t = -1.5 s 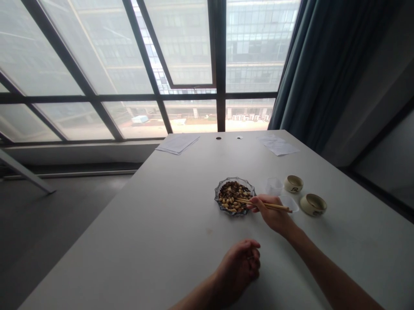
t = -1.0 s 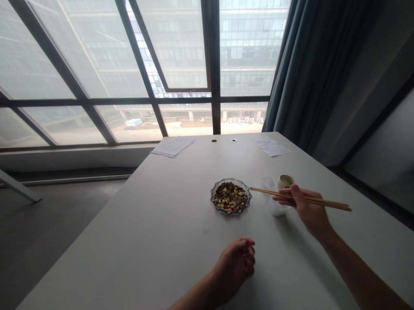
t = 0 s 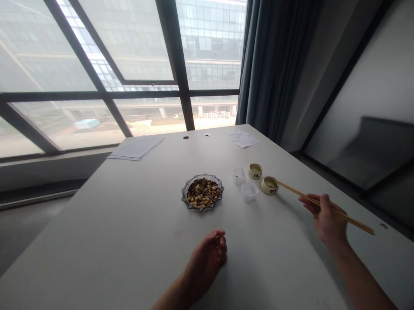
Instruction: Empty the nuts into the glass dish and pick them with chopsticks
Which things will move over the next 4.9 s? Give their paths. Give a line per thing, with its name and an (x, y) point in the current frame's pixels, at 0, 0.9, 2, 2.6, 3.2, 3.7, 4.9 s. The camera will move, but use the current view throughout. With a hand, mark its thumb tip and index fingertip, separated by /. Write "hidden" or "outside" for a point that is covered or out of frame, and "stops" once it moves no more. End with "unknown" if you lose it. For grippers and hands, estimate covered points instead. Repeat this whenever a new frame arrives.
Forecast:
pair of wooden chopsticks: (320, 205) (307, 208) (266, 200) (226, 175) (230, 177) (223, 188) (230, 179)
right hand: (322, 193)/(309, 196) (309, 196)/(300, 200) (270, 189)/(261, 196) (215, 166)/(214, 176) (217, 174)/(218, 182) (209, 188)/(213, 196) (217, 177)/(222, 187)

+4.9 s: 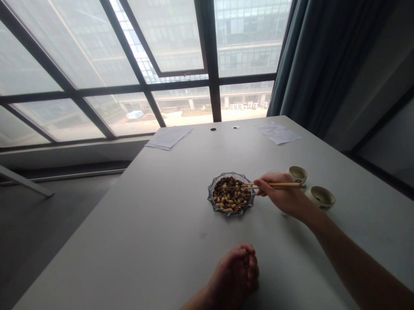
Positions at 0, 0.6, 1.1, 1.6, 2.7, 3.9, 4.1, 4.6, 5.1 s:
pair of wooden chopsticks: (270, 185) (258, 195) (257, 195) (259, 193) outside (318, 212) (285, 192) (264, 197) (260, 198)
right hand: (253, 181)/(258, 194) (243, 192)/(246, 202) (243, 192)/(246, 203) (243, 188)/(245, 198) outside/(393, 229) (303, 196)/(289, 199) (269, 182)/(263, 191) (249, 192)/(257, 205) (245, 193)/(260, 206)

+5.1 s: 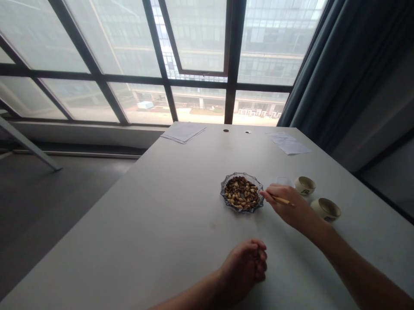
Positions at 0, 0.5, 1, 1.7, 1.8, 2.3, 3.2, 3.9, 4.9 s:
pair of wooden chopsticks: (275, 197) (285, 195) (290, 201) (413, 236) outside outside (267, 197) (271, 197) (271, 196)
right hand: (261, 191)/(273, 205) (268, 189)/(271, 201) (271, 193)/(276, 206) (386, 217)/(376, 219) (393, 221)/(380, 223) outside/(409, 238) (254, 191)/(254, 201) (258, 189)/(259, 203) (258, 191)/(258, 203)

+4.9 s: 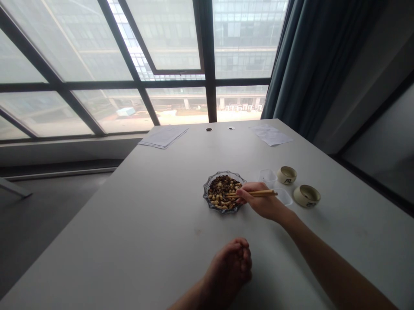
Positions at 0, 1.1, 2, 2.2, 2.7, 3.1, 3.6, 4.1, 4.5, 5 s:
pair of wooden chopsticks: (250, 194) (250, 197) (252, 195) (251, 195) (250, 195) (249, 197) (248, 196) (250, 195) (344, 197) (379, 229)
right hand: (237, 191)/(239, 202) (236, 193)/(241, 207) (237, 191)/(241, 204) (237, 192)/(240, 203) (237, 191)/(240, 205) (235, 192)/(240, 206) (234, 192)/(236, 201) (237, 188)/(238, 199) (324, 182)/(313, 186) (369, 212)/(357, 213)

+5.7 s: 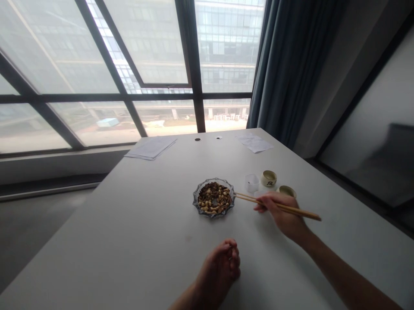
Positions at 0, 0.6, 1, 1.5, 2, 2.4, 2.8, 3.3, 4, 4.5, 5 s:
pair of wooden chopsticks: (275, 206) (228, 198) (233, 198) (237, 199) (239, 200) (238, 201) (236, 201) (238, 202) (341, 206) (339, 217) (328, 225)
right hand: (263, 196)/(258, 203) (218, 197)/(221, 209) (222, 196)/(224, 206) (227, 192)/(227, 200) (229, 196)/(229, 204) (228, 198)/(228, 204) (226, 199)/(227, 206) (229, 197)/(228, 203) (328, 193)/(320, 195) (331, 205)/(324, 207) (317, 217)/(312, 216)

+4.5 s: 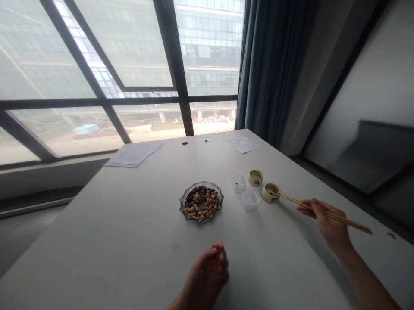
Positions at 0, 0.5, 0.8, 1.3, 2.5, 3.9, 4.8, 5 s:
pair of wooden chopsticks: (318, 210) (308, 219) (299, 220) (301, 220) (308, 218) (215, 201) (254, 186) (302, 192)
right hand: (310, 199)/(305, 202) (299, 212)/(295, 212) (289, 214)/(283, 212) (292, 214)/(286, 212) (296, 207)/(290, 206) (201, 200)/(204, 210) (240, 177)/(237, 184) (292, 180)/(284, 184)

